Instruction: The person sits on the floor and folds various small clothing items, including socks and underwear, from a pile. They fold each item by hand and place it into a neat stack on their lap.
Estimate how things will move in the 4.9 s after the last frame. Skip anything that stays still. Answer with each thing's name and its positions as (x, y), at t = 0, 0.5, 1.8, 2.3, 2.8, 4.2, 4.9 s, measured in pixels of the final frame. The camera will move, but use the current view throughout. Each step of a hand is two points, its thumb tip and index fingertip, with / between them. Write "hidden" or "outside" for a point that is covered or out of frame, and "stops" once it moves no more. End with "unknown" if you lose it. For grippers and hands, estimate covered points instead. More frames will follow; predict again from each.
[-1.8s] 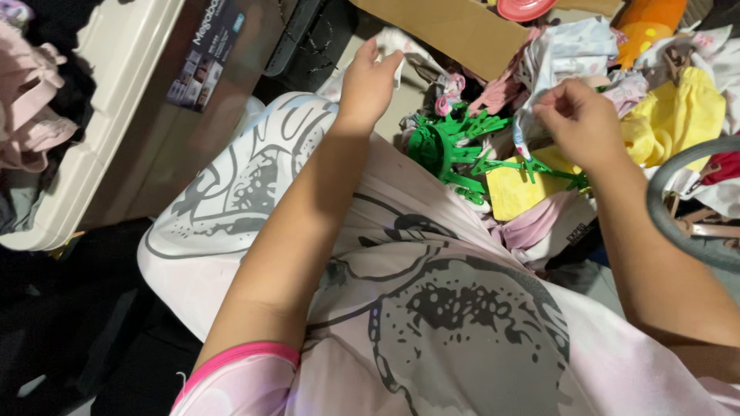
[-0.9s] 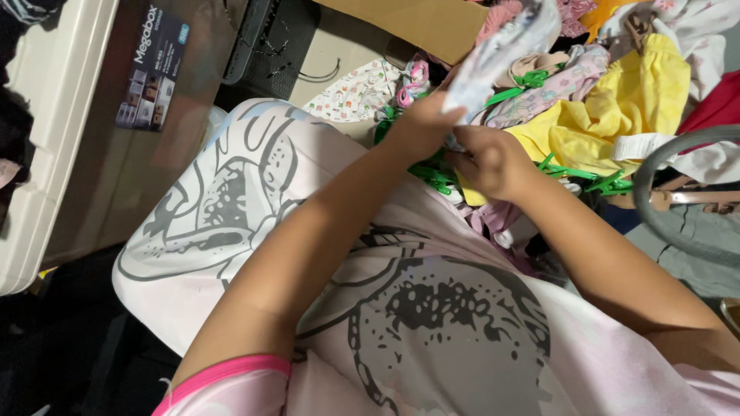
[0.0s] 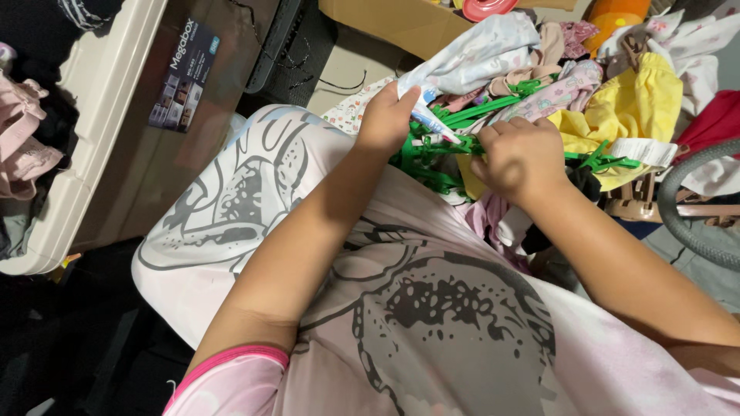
green plastic clip hanger: (445, 150) (441, 138) (481, 118) (506, 71) (584, 18) (274, 36) (304, 28)
pale blue printed garment: (474, 55) (427, 49) (344, 95) (360, 92) (360, 92) hidden hidden
brown plastic clip hanger: (659, 208) (659, 208) (659, 208) (659, 208) (659, 208) hidden (592, 171)
black and white sock: hidden hidden hidden hidden hidden (545, 70) (499, 80)
yellow shorts: (624, 110) (624, 110) (624, 110) (624, 110) outside hidden (554, 66)
light pink underwear: (488, 217) (488, 217) (488, 217) (579, 225) (614, 207) (450, 194) (451, 141)
left hand: (415, 88)/(418, 85) (338, 47)/(345, 42) (415, 109)/(411, 84) (497, 123)/(485, 14) (578, 75)/outside (243, 123)/(134, 26) (271, 62)/outside
right hand: (476, 166)/(492, 149) (482, 165)/(482, 126) (497, 118)/(498, 89) (535, 62)/(541, 26) outside outside (497, 171)/(497, 161)

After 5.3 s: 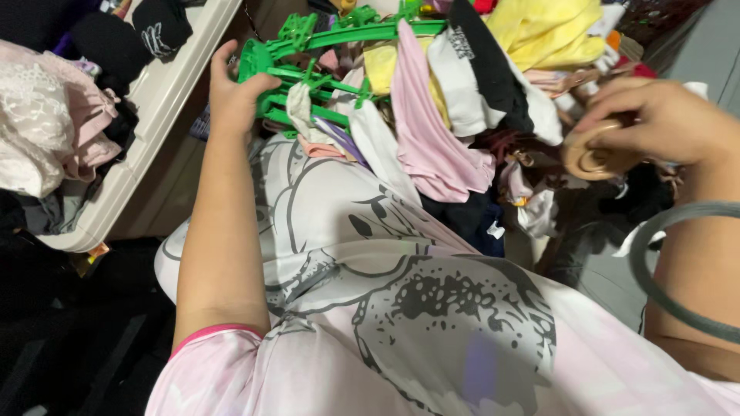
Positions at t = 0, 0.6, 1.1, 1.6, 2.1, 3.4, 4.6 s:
green plastic clip hanger: (312, 69) (312, 69) (317, 74) (229, 78) (169, 170) (178, 157) (184, 144)
brown plastic clip hanger: (592, 148) (584, 108) (543, 115) (543, 115) (543, 115) (561, 121) (542, 122)
black and white sock: (480, 75) (476, 41) (467, 59) outside (337, 43) (375, 23) (387, 45)
yellow shorts: (543, 29) (550, 39) (525, 48) (525, 9) (397, 27) (494, 52) (494, 52)
light pink underwear: (434, 133) (428, 120) (433, 129) (418, 94) (319, 171) (365, 175) (370, 176)
beige garment: hidden hidden hidden hidden hidden (396, 95) (385, 133)
left hand: (273, 84)/(237, 43) (271, 75)/(234, 41) (289, 91)/(248, 46) (194, 128)/(98, 58) (166, 261)/(98, 210) (309, 48)/(293, 20) (329, 57)/(320, 32)
right hand: (602, 143)/(588, 130) (588, 90)/(592, 83) (447, 120)/(464, 79) (447, 3)/outside (289, 78)/(282, 47) (481, 51)/(475, 31) (433, 120)/(432, 97)

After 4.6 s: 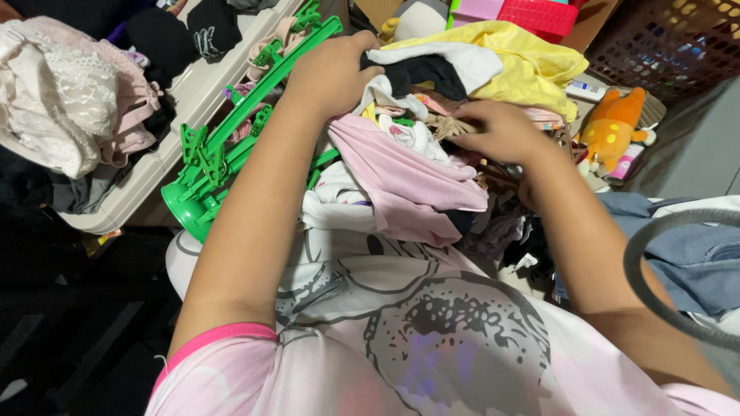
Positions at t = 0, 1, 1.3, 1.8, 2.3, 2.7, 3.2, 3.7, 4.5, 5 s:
green plastic clip hanger: (237, 129) (242, 133) (240, 131) (242, 132) (249, 133) (245, 136) (223, 151) (240, 133) (260, 137) (255, 136)
brown plastic clip hanger: (561, 156) (568, 177) (553, 179) (554, 183) (556, 187) stops
black and white sock: (430, 69) (403, 55) (407, 65) (411, 77) (417, 77) (417, 76) (412, 56) (410, 71) (421, 91) (421, 91)
light pink underwear: (405, 179) (411, 188) (411, 188) (411, 188) (411, 188) (411, 188) (401, 190) (392, 195) (392, 231) (392, 231)
white garment with pink spots: (410, 136) (410, 136) (410, 136) (410, 136) (410, 136) (410, 136) (429, 143) (405, 157) (379, 173) (384, 164)
beige garment: (449, 127) (564, 174) stops
left hand: (379, 71)/(374, 50) (366, 73)/(362, 42) (382, 96)/(371, 52) (386, 113)/(367, 58) (389, 112)/(372, 63) (389, 112)/(371, 63) (377, 97)/(369, 36) (366, 94)/(380, 45) (382, 187)/(366, 149) (360, 183)/(349, 128)
right hand: (459, 142)/(461, 122) (497, 160)/(491, 140) (467, 168)/(467, 161) (526, 137)/(532, 140) (461, 167)/(458, 147) (434, 163)/(427, 148) (458, 131)/(461, 135) (424, 174)/(419, 163) (399, 205)/(391, 193) (481, 157)/(494, 139)

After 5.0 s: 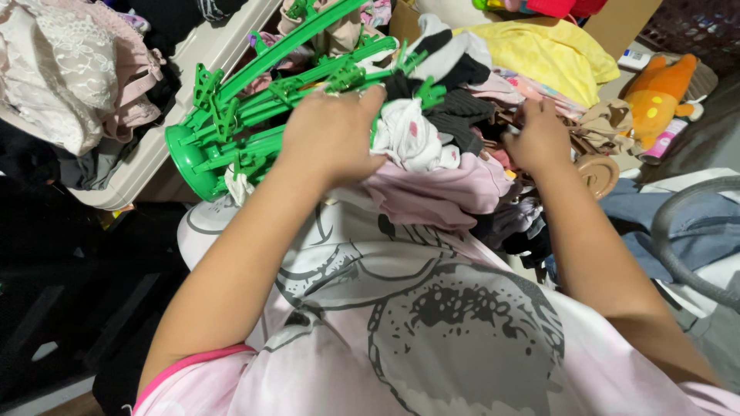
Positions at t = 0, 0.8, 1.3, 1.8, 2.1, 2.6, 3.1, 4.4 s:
green plastic clip hanger: (272, 106) (257, 106) (291, 112) (281, 106) (267, 103) (294, 94) (300, 82) (371, 49)
brown plastic clip hanger: (587, 171) (651, 134) hidden hidden hidden hidden hidden hidden
black and white sock: (451, 58) (464, 34) (473, 66) (443, 98) (449, 112) (468, 75) (487, 121) (438, 125)
yellow shorts: (546, 58) outside (567, 55) stops
light pink underwear: (439, 191) (442, 192) (470, 208) (471, 80) stops
white garment with pink spots: (410, 136) (402, 156) (403, 197) (424, 188) (424, 188) (424, 188) (424, 188) hidden
left hand: (379, 160)/(370, 100) (366, 166)/(362, 100) (399, 224)/(385, 161) (388, 135)/(387, 105) (406, 141)/(373, 83) (472, 155)/(445, 111) (483, 113)/(455, 89) (381, 148)/(391, 128)
right hand: (505, 137)/(520, 117) (628, 56)/(634, 56) (462, 131)/(475, 72) (452, 115)/(454, 88) (441, 130)/(458, 102) (456, 143)/(464, 116) (486, 149)/(484, 105) (427, 145)/(419, 137)

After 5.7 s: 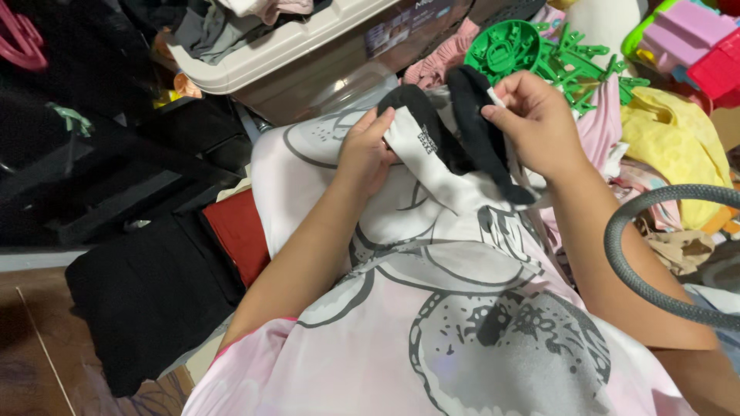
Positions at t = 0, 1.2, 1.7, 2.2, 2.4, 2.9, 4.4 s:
black and white sock: (483, 127) (447, 121) (457, 130) (436, 130) (402, 111) (435, 128) (454, 137)
black and white sock: (419, 144) (425, 177) stops
left hand: (390, 110)/(405, 100) (412, 129)/(402, 97) (418, 135)/(411, 124) (403, 110)/(408, 104) (395, 107)/(410, 100) (390, 106)/(391, 107) (430, 159)/(428, 135)
right hand: (484, 111)/(493, 104) (492, 142)/(502, 105) (508, 131)/(526, 125) (492, 150)/(478, 142) (465, 172)/(460, 173) (464, 153)/(474, 142) (509, 181)/(495, 165)

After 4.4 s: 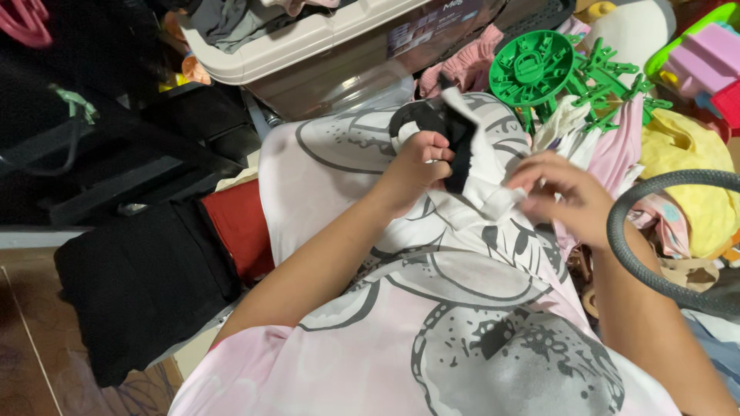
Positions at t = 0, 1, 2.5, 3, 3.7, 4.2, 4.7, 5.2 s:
black and white sock: (474, 150) (451, 126) (436, 132) (432, 132) (444, 131) (445, 137) (453, 136) (425, 158)
left hand: (446, 169)/(446, 144) (433, 125)/(437, 140) (433, 140)/(445, 125) (428, 130)/(439, 120) (407, 116)/(406, 104) (445, 148)/(436, 132) (441, 140)/(442, 132) (426, 120)/(427, 117)
right hand: (527, 201)/(515, 184) (456, 144)/(463, 132) (445, 141)/(455, 139) (444, 144)/(450, 138) (482, 127)/(483, 126) (469, 112)/(464, 104) (490, 109)/(492, 89) (448, 130)/(447, 117)

